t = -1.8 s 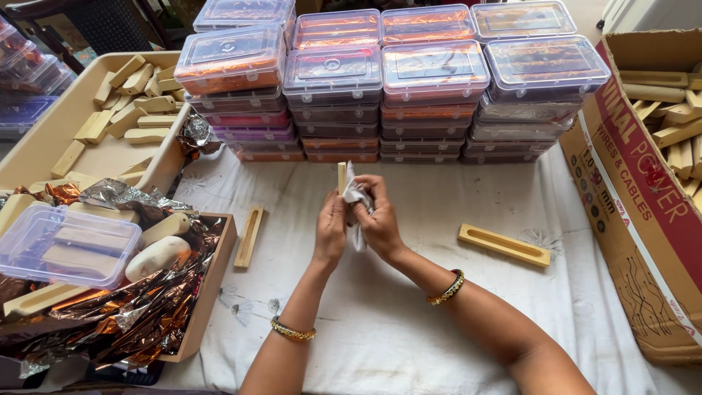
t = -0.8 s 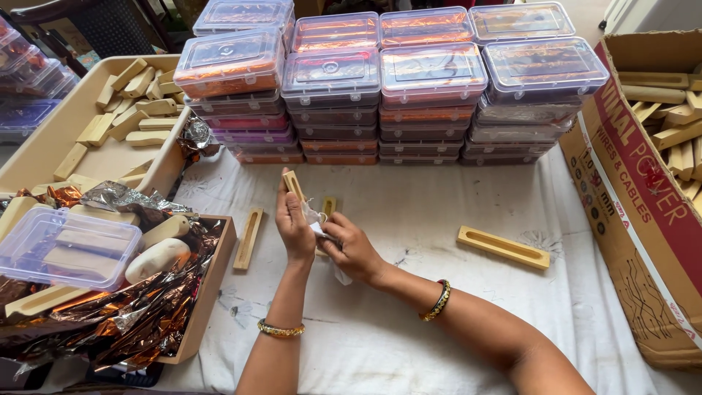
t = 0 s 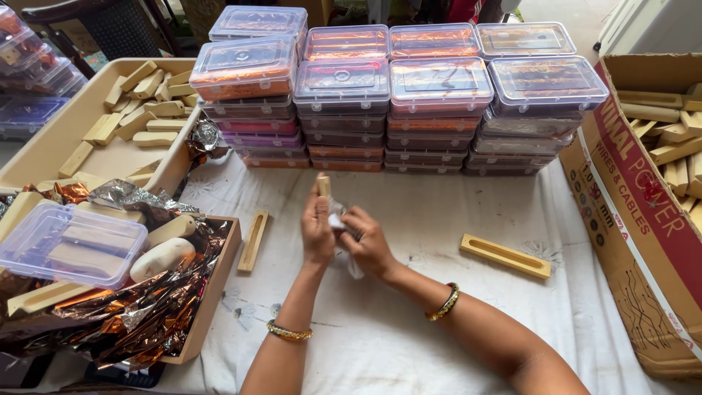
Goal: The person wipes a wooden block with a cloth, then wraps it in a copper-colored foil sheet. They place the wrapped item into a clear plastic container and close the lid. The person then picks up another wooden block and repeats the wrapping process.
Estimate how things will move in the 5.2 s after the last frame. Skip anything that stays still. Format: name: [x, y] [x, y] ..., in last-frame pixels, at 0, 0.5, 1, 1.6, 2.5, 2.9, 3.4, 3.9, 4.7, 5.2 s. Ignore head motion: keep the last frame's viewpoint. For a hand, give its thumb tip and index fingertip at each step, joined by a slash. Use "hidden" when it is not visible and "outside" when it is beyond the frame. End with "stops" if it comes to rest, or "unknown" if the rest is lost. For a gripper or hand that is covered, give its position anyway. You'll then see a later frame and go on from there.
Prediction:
grooved wooden block: [324, 192] [317, 193] [348, 196] [325, 195] [316, 194] [323, 194] [328, 197] [334, 197] [307, 207] [315, 201]
white wiping cloth: [342, 230] [338, 240] [363, 216] [344, 237] [337, 232] [340, 233] [345, 230] [346, 223] [339, 228] [381, 187]
left hand: [322, 200]/[324, 179] [313, 199]/[316, 182] [344, 203]/[346, 185] [321, 201]/[324, 184] [314, 197]/[311, 176] [318, 198]/[316, 176] [326, 199]/[325, 177] [329, 201]/[329, 180] [291, 197]/[287, 177] [368, 216]/[372, 195]
right hand: [340, 231]/[335, 223] [333, 243]/[330, 234] [356, 212]/[355, 199] [338, 234]/[336, 228] [331, 239]/[327, 221] [336, 232]/[331, 220] [339, 230]/[334, 215] [341, 224]/[338, 211] [329, 236]/[330, 227] [370, 200]/[374, 186]

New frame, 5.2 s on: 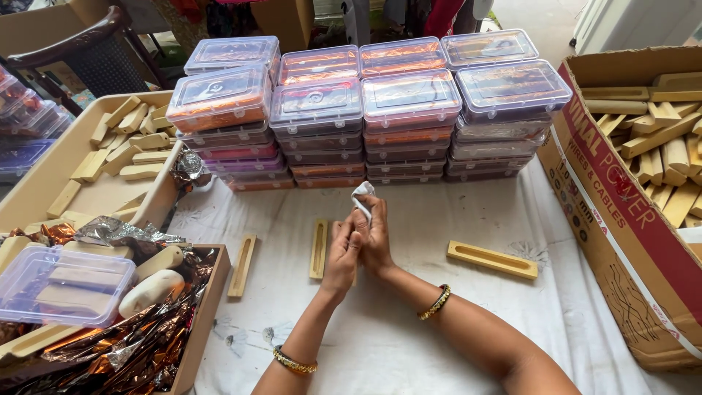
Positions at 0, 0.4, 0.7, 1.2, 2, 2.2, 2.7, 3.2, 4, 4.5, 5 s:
grooved wooden block: [299, 220] [306, 214] [312, 214] [269, 228] [281, 224] [278, 235] [350, 213] [344, 211] [322, 237] [321, 231] [314, 230]
grooved wooden block: [318, 249] [318, 249] [318, 249] [318, 249] [318, 249] [318, 249] [316, 250] [294, 211] [316, 242] stops
white wiping cloth: [363, 202] [323, 230] [330, 222] [311, 259] [321, 262] [338, 253] [347, 248] [346, 252] [366, 257] [368, 262] [351, 270]
left hand: [353, 231]/[356, 210] [312, 218]/[303, 198] [310, 217]/[309, 194] [262, 221]/[266, 203] [271, 217]/[280, 202] [261, 217]/[269, 206] [311, 230]/[306, 212] [303, 231]/[288, 201] [297, 225]/[292, 208] [311, 221]/[307, 208] [293, 224]/[291, 216]
right hand: [354, 215]/[356, 201] [325, 241]/[319, 217] [325, 241]/[318, 217] [316, 275]/[300, 251] [315, 269]/[311, 255] [318, 257]/[324, 244] [345, 223]/[345, 195] [339, 226]/[343, 192] [331, 258]/[316, 220] [332, 252]/[319, 221] [331, 245]/[319, 225]

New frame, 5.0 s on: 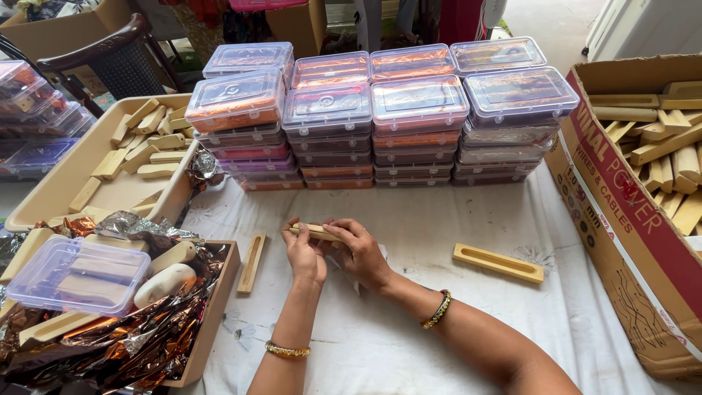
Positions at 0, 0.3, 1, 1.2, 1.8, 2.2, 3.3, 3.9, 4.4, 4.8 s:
grooved wooden block: [318, 230] [316, 229] [322, 219] [336, 211] [347, 199] [417, 162] [330, 238] [328, 245] [327, 245] [336, 215]
grooved wooden block: [316, 235] [315, 233] [322, 224] [335, 216] [346, 203] [410, 165] [320, 251] [326, 243] [328, 238] [341, 220]
white wiping cloth: [353, 271] [352, 271] [347, 270] [346, 265] [347, 238] [391, 190] [408, 198] stops
copper and silver foil sheet: [203, 168] [203, 168] [203, 168] [203, 168] [203, 168] [203, 168] [203, 168] [203, 168] [192, 180] [205, 160]
left hand: [298, 225]/[297, 217] [298, 225]/[297, 213] [317, 221]/[307, 206] [311, 218]/[292, 201] [299, 214]/[290, 204] [306, 215]/[307, 210] [324, 234]/[325, 227] [201, 195]/[200, 187] [181, 186]/[176, 181] [186, 177]/[157, 151]
right hand: [334, 246]/[323, 225] [339, 245]/[324, 227] [340, 241]/[330, 211] [346, 232]/[342, 209] [359, 217]/[356, 198] [412, 172]/[425, 155] [348, 248]/[329, 232] [347, 249]/[330, 236] [346, 250]/[331, 236] [357, 225]/[342, 211]

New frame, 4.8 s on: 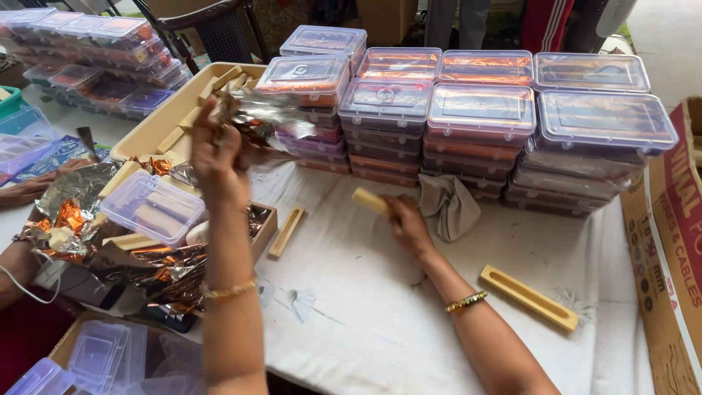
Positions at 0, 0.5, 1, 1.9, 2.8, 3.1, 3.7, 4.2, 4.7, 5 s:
grooved wooden block: [373, 201] [422, 172] [444, 165] [488, 154] [421, 202] [398, 259] [404, 267] [401, 271] hidden hidden
grooved wooden block: [371, 205] [418, 174] [439, 166] [484, 157] [418, 207] [397, 263] [403, 271] [400, 276] hidden hidden
copper and silver foil sheet: [263, 123] [389, 198] [380, 202] [416, 249] [408, 257] [404, 259] [407, 254] [409, 251] stops
copper and silver foil sheet: [259, 129] [378, 220] [374, 221] [356, 216] [327, 222] stops
left hand: [245, 135]/[227, 107] [359, 209]/[360, 194] [355, 200]/[369, 181] [402, 224]/[410, 213] [384, 247]/[397, 246] [365, 242]/[373, 240] [374, 309]/[403, 281] [379, 288]/[385, 276] [387, 267]/[388, 257] [385, 267]/[389, 256]
right hand: [391, 216]/[380, 198] [425, 184]/[430, 168] [443, 178]/[452, 161] [479, 169]/[494, 150] [436, 224]/[431, 208] [413, 269]/[406, 252] [414, 275]/[413, 261] [413, 281]/[414, 267] [419, 272]/[416, 265] [421, 266]/[421, 261]

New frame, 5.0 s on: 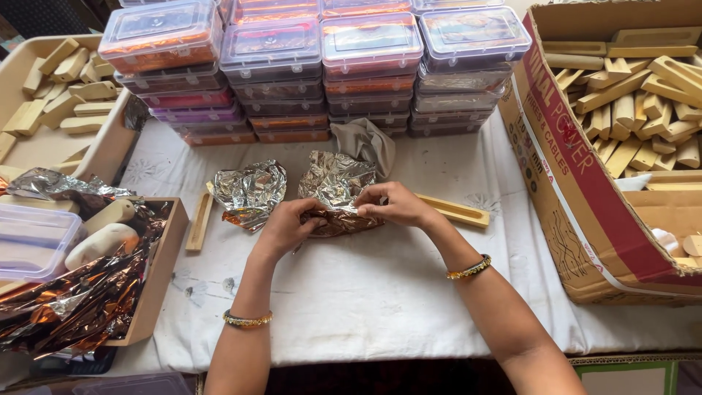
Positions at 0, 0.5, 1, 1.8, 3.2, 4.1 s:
left hand: [324, 224]/[325, 211] [329, 232]/[329, 222] [332, 235]/[329, 225] [322, 233]/[329, 235] [309, 203]/[313, 201] [322, 220]/[331, 210]
right hand: [358, 211]/[356, 207] [366, 225]/[365, 216] [368, 224]/[367, 215] [367, 242]/[361, 231] [365, 233]/[361, 213] [363, 214]/[364, 205]

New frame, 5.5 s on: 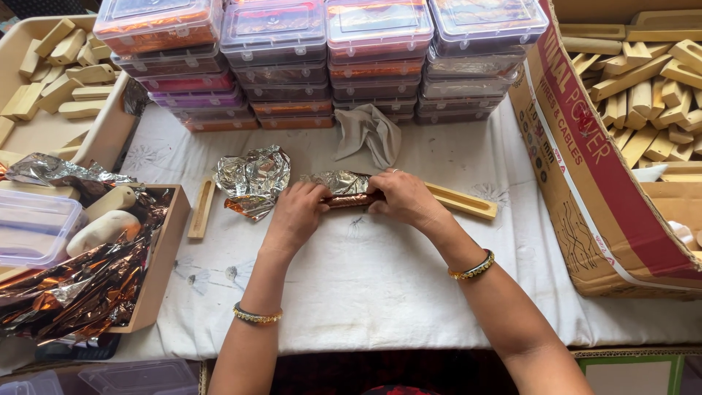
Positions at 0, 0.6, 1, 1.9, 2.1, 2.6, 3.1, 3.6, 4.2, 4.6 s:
left hand: [329, 209]/[328, 195] [330, 208]/[326, 192] [317, 200]/[325, 193] [335, 199]/[338, 197] [335, 198]/[337, 197] [333, 199]/[336, 196] [337, 198]/[337, 197] [335, 201]/[338, 198] [331, 199]/[334, 195] [335, 205]/[334, 195]
right hand: [372, 208]/[372, 192] [371, 195]/[370, 188] [367, 202]/[370, 190] [369, 200]/[366, 184] [366, 198]/[362, 186] [356, 195]/[352, 188] [394, 165]/[383, 162] [387, 179]/[371, 175] [358, 199]/[349, 190] [352, 206]/[347, 193]

